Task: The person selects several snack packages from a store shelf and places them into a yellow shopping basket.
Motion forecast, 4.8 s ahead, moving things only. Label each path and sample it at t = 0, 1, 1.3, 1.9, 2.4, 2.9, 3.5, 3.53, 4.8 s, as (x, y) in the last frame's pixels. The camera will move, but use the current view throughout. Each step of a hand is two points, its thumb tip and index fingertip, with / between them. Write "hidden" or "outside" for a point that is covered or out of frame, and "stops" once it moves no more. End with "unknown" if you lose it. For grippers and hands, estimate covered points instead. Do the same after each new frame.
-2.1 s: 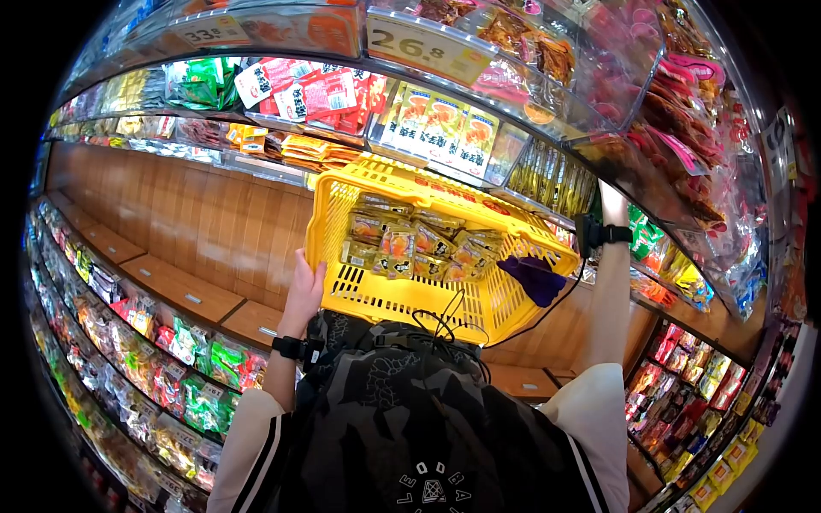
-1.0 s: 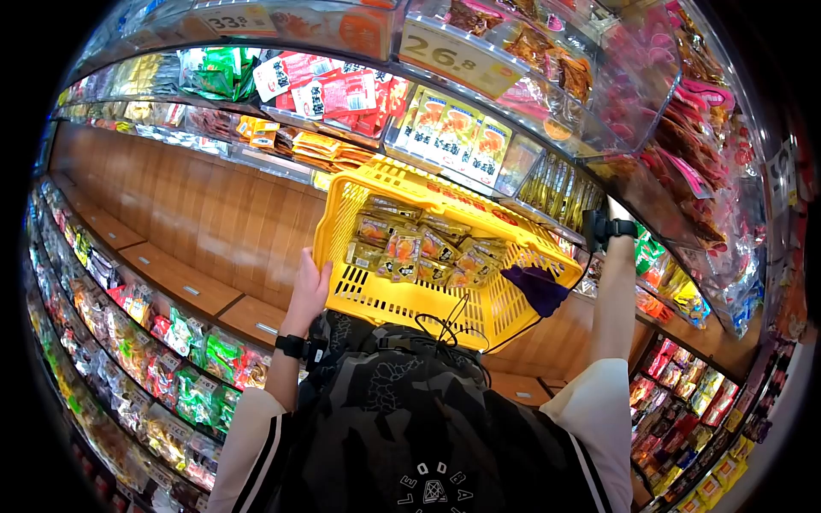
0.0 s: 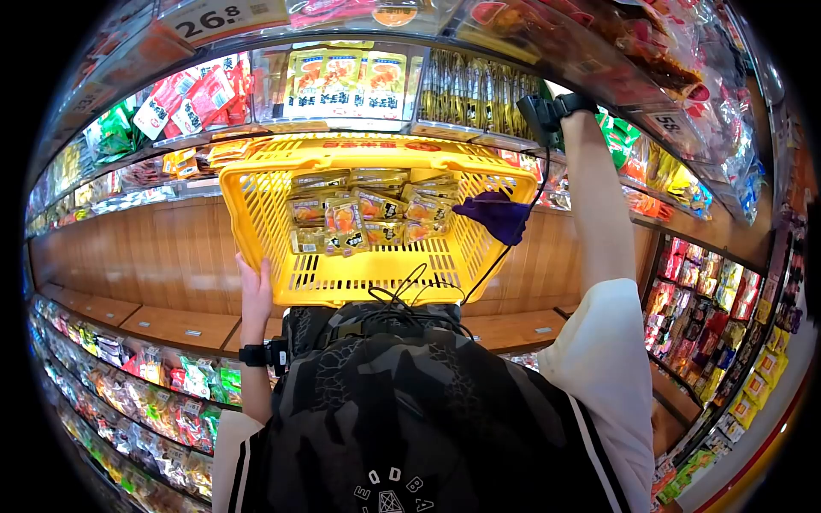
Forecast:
gold snack packet: (343, 223) (343, 223) (343, 223) (338, 224) (359, 216) (423, 231) (545, 133) (548, 123) hidden
left hand: (262, 256)/(251, 244) (260, 256)/(250, 247) (261, 257)/(252, 248) (262, 257)/(252, 248) (259, 241)/(244, 230) (410, 242)/(397, 234) (406, 220)/(412, 213) (401, 221)/(406, 214) (363, 245)/(367, 235)

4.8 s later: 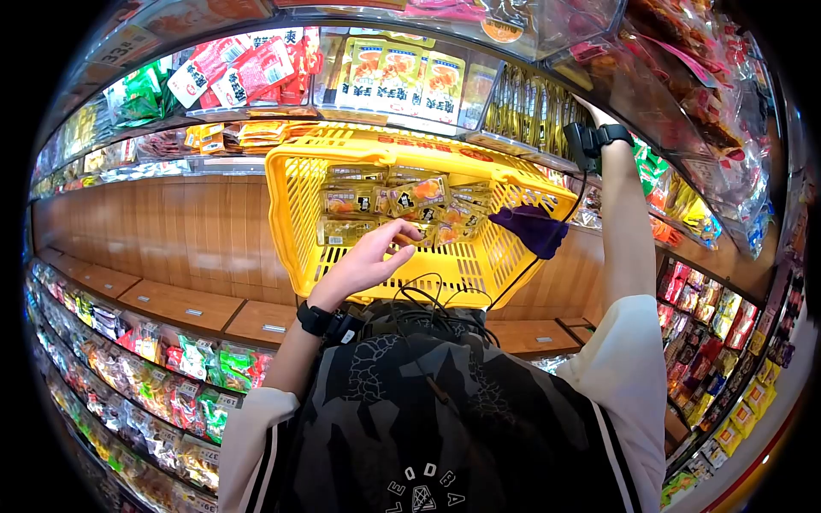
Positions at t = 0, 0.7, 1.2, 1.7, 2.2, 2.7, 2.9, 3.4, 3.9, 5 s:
gold snack packet: (348, 232) (346, 227) (348, 226) (350, 241) (392, 241) (531, 217) (613, 162) hidden hidden hidden
left hand: (413, 247)/(415, 236) (364, 228)/(359, 210) (352, 225)/(358, 210) (356, 262)/(361, 235) (398, 225)/(394, 223) (446, 228)/(444, 210) (410, 234)/(410, 220) (398, 248)/(399, 236) (377, 242)/(377, 233) (400, 196)/(410, 174)
right hand: (583, 74)/(605, 59) (579, 89)/(585, 78) (555, 188)/(551, 172) (513, 243)/(508, 234) (488, 243)/(487, 224) (551, 221)/(554, 211) (615, 163)/(625, 161) (584, 87)/(589, 91) (562, 84)/(580, 71) (560, 177)/(559, 148)

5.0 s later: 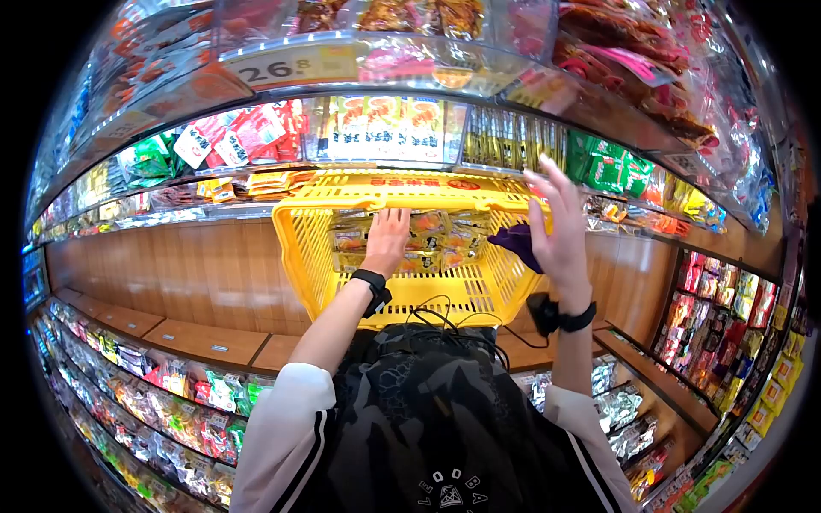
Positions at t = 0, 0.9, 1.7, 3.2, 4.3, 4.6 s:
gold snack packet: (421, 224) (520, 232) hidden hidden hidden hidden
gold snack packet: (417, 262) (417, 262) (417, 262) (417, 262) (433, 257) (434, 261)
left hand: (401, 228)/(408, 207) (449, 266)/(446, 255) (413, 269)/(415, 261) (381, 259)/(380, 245) (408, 259)/(418, 246) (424, 248)/(421, 239)
right hand: (536, 197)/(530, 170) (514, 242)/(513, 229) (566, 98)/(569, 107) (566, 112)/(566, 102) (448, 271)/(445, 255) (450, 269)/(448, 255)

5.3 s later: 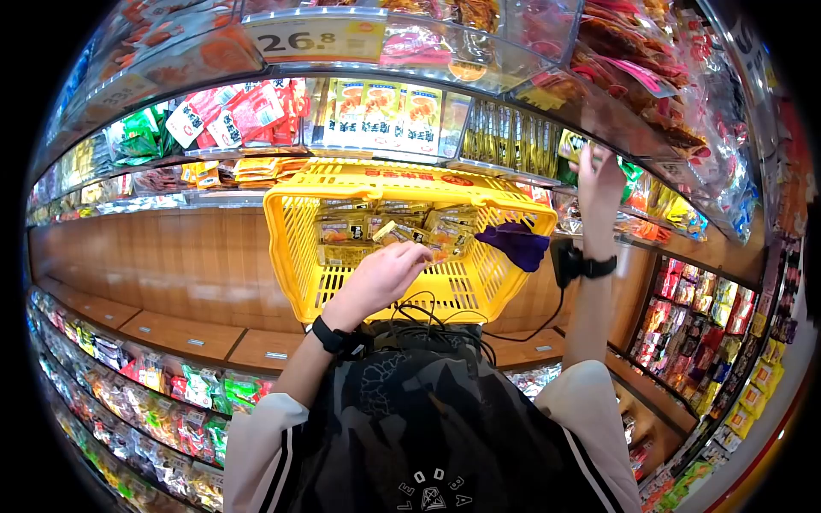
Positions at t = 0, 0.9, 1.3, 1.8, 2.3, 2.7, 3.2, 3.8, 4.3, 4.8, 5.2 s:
gold snack packet: (341, 254) (341, 254) (341, 254) (344, 251) (351, 254) (413, 294) (579, 178) hidden hidden hidden hidden
left hand: (425, 267)/(426, 257) (404, 268)/(405, 261) (394, 268)/(395, 262) (348, 259)/(350, 243) (350, 258)/(349, 251) (419, 251)/(421, 240) (403, 248)/(411, 246) (390, 252)/(396, 249) (380, 251)/(386, 246) (370, 249)/(376, 244) (312, 241)/(314, 234)
right hand: (579, 137)/(583, 138) (548, 109)/(570, 89) (553, 103)/(562, 91) (546, 120)/(551, 109) (534, 237)/(526, 231) (444, 274)/(428, 256) (589, 181)/(590, 171) (560, 108)/(566, 109) (551, 97)/(564, 88) (541, 107)/(548, 95) (529, 114)/(529, 108)

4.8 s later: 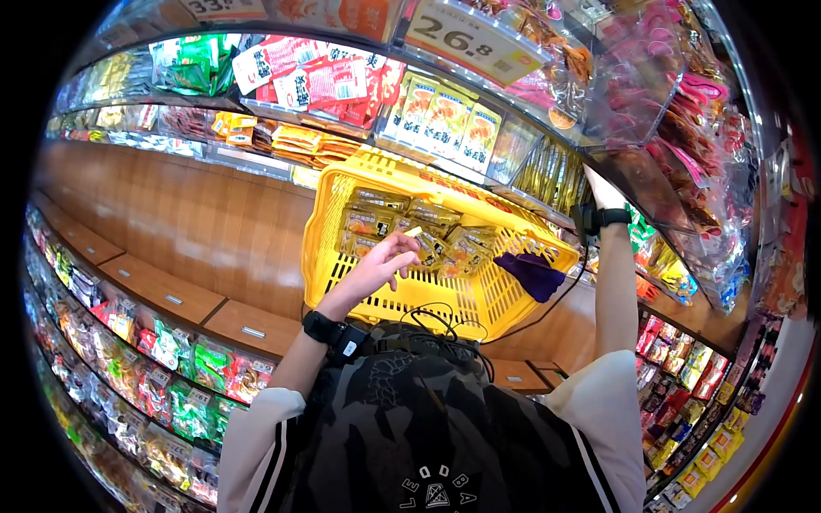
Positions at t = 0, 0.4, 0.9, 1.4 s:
left hand: (408, 252)/(412, 248) (358, 231)/(360, 224) (337, 228)/(323, 204) (329, 223)/(318, 201)
right hand: (579, 156)/(586, 146) (569, 161)/(568, 154) (568, 288)/(589, 280) (539, 282)/(557, 274)

